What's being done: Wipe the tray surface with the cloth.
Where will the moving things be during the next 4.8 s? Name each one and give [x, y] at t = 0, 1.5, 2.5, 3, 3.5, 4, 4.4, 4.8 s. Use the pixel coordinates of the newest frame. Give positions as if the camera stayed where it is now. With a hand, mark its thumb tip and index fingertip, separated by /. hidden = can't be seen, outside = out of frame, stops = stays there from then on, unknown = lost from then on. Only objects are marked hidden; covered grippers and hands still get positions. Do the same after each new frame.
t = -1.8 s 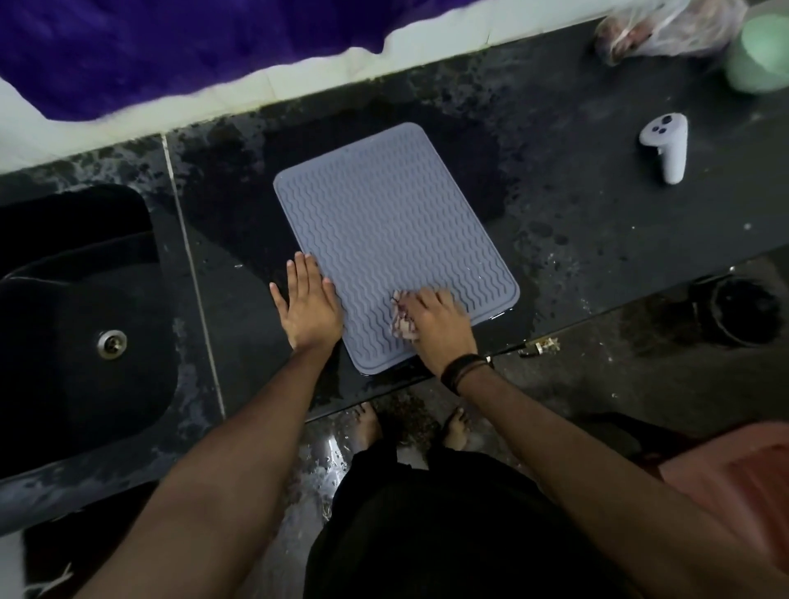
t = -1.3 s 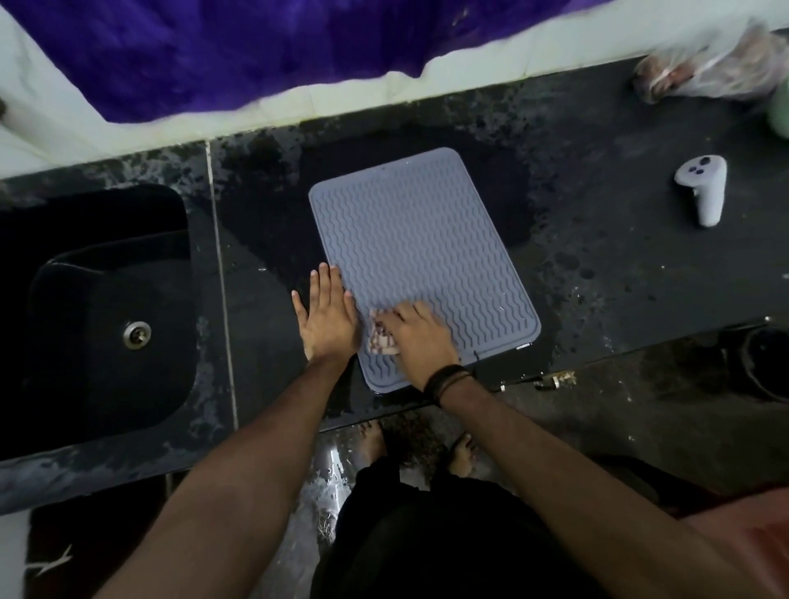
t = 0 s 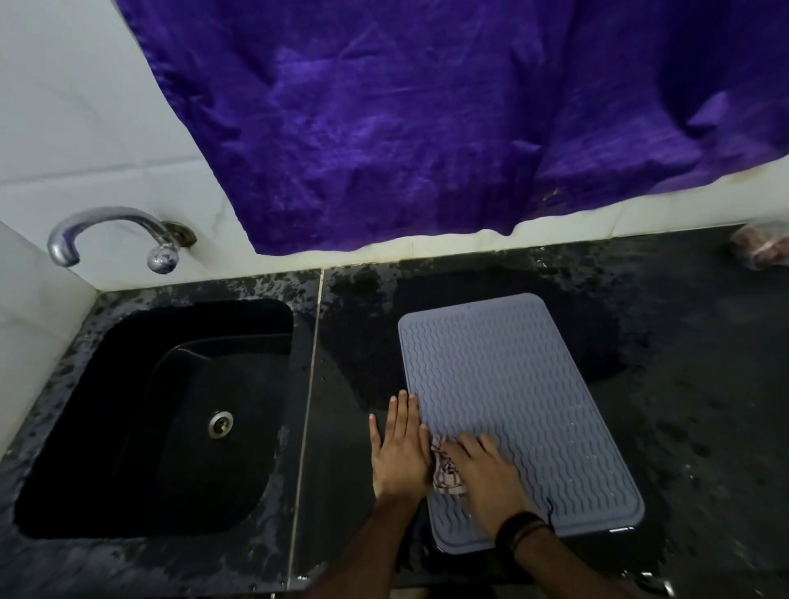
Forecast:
small checked cloth: [446, 467] [444, 421] [448, 332] [439, 249] [462, 236] [500, 348] [501, 401] [504, 409]
left hand: [418, 425]/[406, 394] [418, 426]/[405, 395] [417, 369]/[395, 343] [409, 256]/[383, 217] [415, 241]/[401, 243] [467, 393]/[431, 333] [487, 453]/[457, 379] [485, 453]/[455, 380]
right hand: [460, 477]/[439, 436] [458, 441]/[445, 402] [467, 347]/[454, 316] [469, 266]/[448, 232] [469, 249]/[478, 223] [504, 356]/[513, 347] [511, 415]/[510, 395] [518, 425]/[506, 398]

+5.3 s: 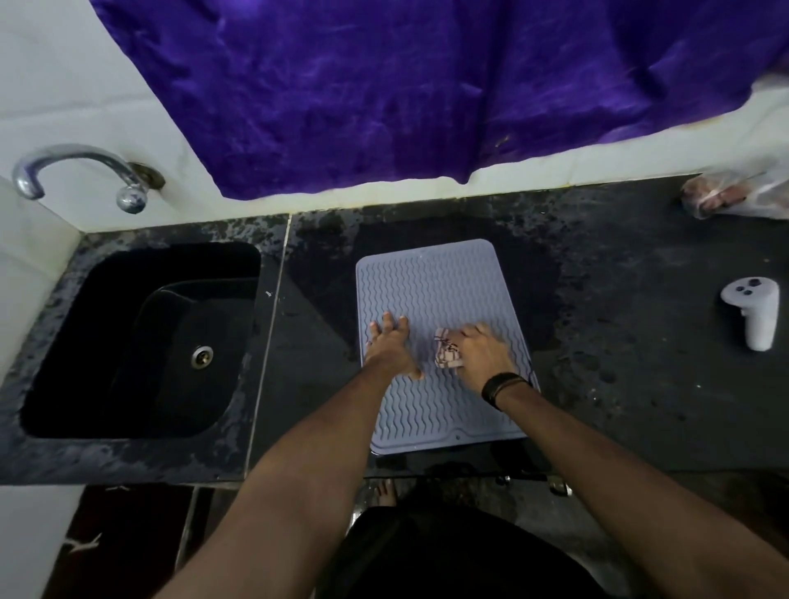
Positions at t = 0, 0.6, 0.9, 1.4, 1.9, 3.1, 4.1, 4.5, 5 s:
small checked cloth: [448, 351] [464, 360] [481, 385] [498, 405] [480, 353] [507, 374] [547, 429] [507, 363] [399, 394]
left hand: [417, 378]/[398, 317] [414, 379]/[399, 318] [415, 378]/[399, 318] [414, 379]/[397, 317] [460, 367]/[447, 325] [472, 370]/[457, 332] [485, 376]/[457, 331] [370, 366]/[342, 353] [377, 419]/[311, 388]
right hand: [458, 368]/[449, 336] [473, 379]/[466, 348] [491, 396]/[475, 367] [514, 427]/[495, 391] [492, 370]/[486, 342] [522, 382]/[501, 353] [568, 431]/[534, 400] [498, 375]/[495, 366] [415, 403]/[400, 375]

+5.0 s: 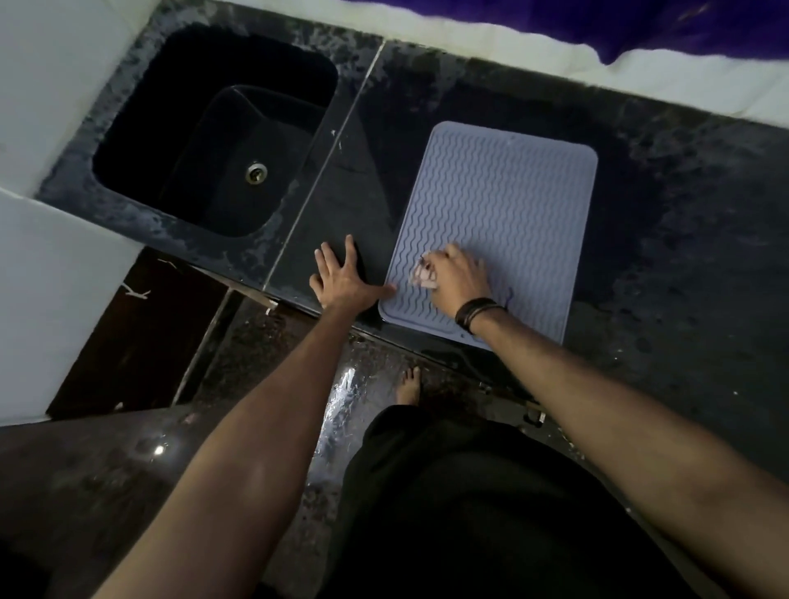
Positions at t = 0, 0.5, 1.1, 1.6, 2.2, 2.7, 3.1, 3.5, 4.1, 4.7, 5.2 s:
small checked cloth: [424, 274] [423, 236] [401, 286] [518, 331] [530, 327] [535, 289] [570, 270] [542, 243] [462, 292] [465, 313] [521, 275]
left hand: [395, 289]/[344, 236] [397, 287]/[343, 242] [393, 287]/[342, 244] [392, 288]/[364, 232] [507, 328]/[495, 259] [510, 329]/[496, 258] [497, 300]/[482, 235] [437, 255]/[420, 196] [437, 308]/[424, 240] [438, 305]/[422, 245] [475, 297]/[462, 241]
right hand: [437, 289]/[432, 258] [439, 251]/[433, 223] [421, 296]/[411, 270] [518, 351]/[519, 315] [539, 348]/[538, 313] [548, 304]/[550, 277] [561, 279]/[564, 277] [528, 250]/[538, 233] [471, 310]/[472, 280] [465, 333]/[472, 299] [522, 296]/[534, 267]

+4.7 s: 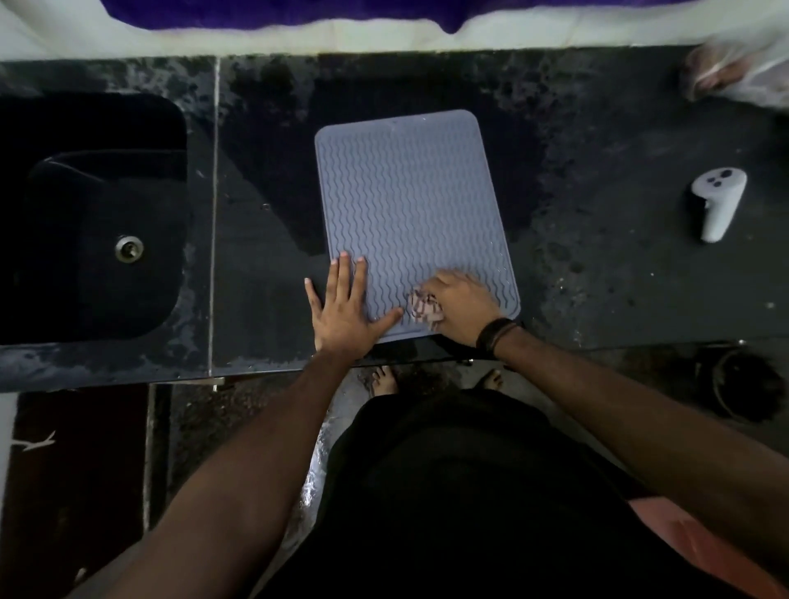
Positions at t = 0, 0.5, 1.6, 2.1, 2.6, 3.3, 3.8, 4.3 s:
small checked cloth: [425, 306] [458, 251] [461, 242] [451, 279] [469, 228] [479, 305] [475, 305] [442, 310]
left hand: [398, 309]/[357, 259] [427, 287]/[392, 240] [418, 293]/[384, 242] stops
right hand: [434, 324]/[426, 290] [467, 269]/[466, 239] [475, 259]/[467, 230] [466, 294]/[456, 268] [481, 246]/[478, 221] [488, 323]/[476, 289] [486, 319]/[476, 290] [453, 325]/[439, 292]

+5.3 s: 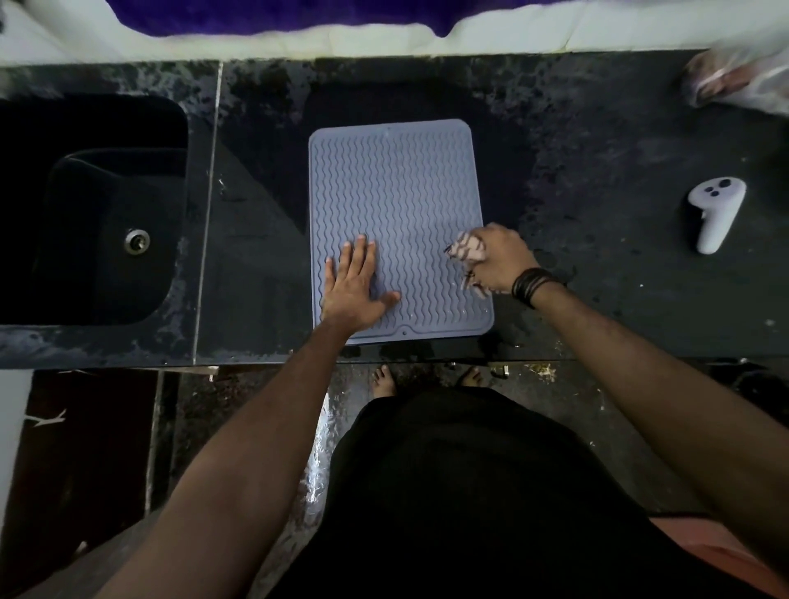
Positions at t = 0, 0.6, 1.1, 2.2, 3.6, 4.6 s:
small checked cloth: [469, 253] [465, 285] [452, 292] [434, 329] [417, 277] [404, 317]
left hand: [397, 292]/[368, 242] [436, 275]/[421, 233] [435, 276]/[420, 232] [356, 285]/[331, 245] stops
right hand: [469, 266]/[468, 253] [481, 303]/[470, 271] [468, 295]/[456, 270] [446, 335]/[424, 315] [431, 290]/[425, 269] [413, 320]/[407, 304]

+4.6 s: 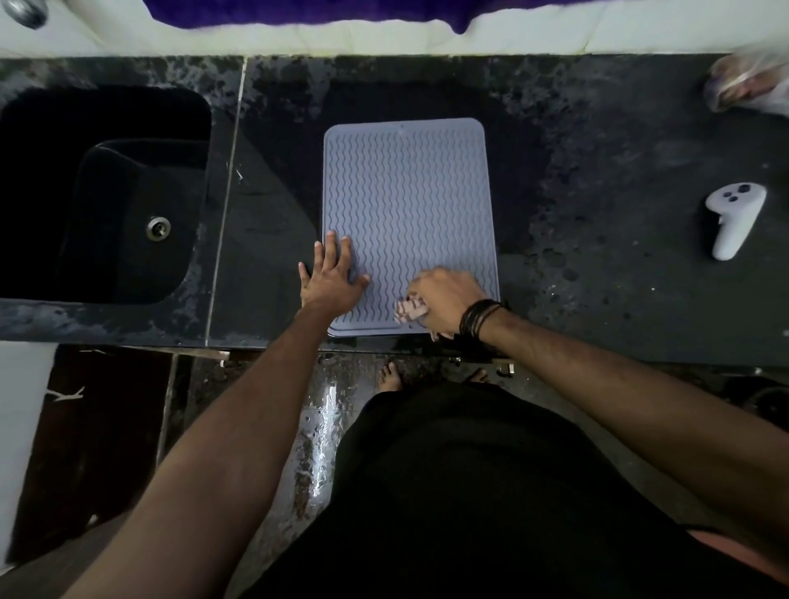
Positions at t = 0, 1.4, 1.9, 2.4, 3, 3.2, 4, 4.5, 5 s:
small checked cloth: [411, 309] [495, 204] [437, 214] [435, 217] [434, 211] [455, 199] [377, 148] [365, 130] [465, 135]
left hand: [367, 276]/[346, 238] [326, 265]/[296, 236] [297, 305]/[258, 282] [299, 243]/[268, 214] [316, 212]/[292, 183] [346, 202]/[321, 171] [381, 175]/[356, 147] stops
right hand: [420, 313]/[414, 296] [479, 213]/[487, 193] [426, 223]/[428, 204] [421, 226]/[429, 208] [419, 218]/[434, 205] [440, 207]/[457, 195] [393, 144]/[377, 119] [381, 127]/[370, 112] [478, 146]/[472, 122]

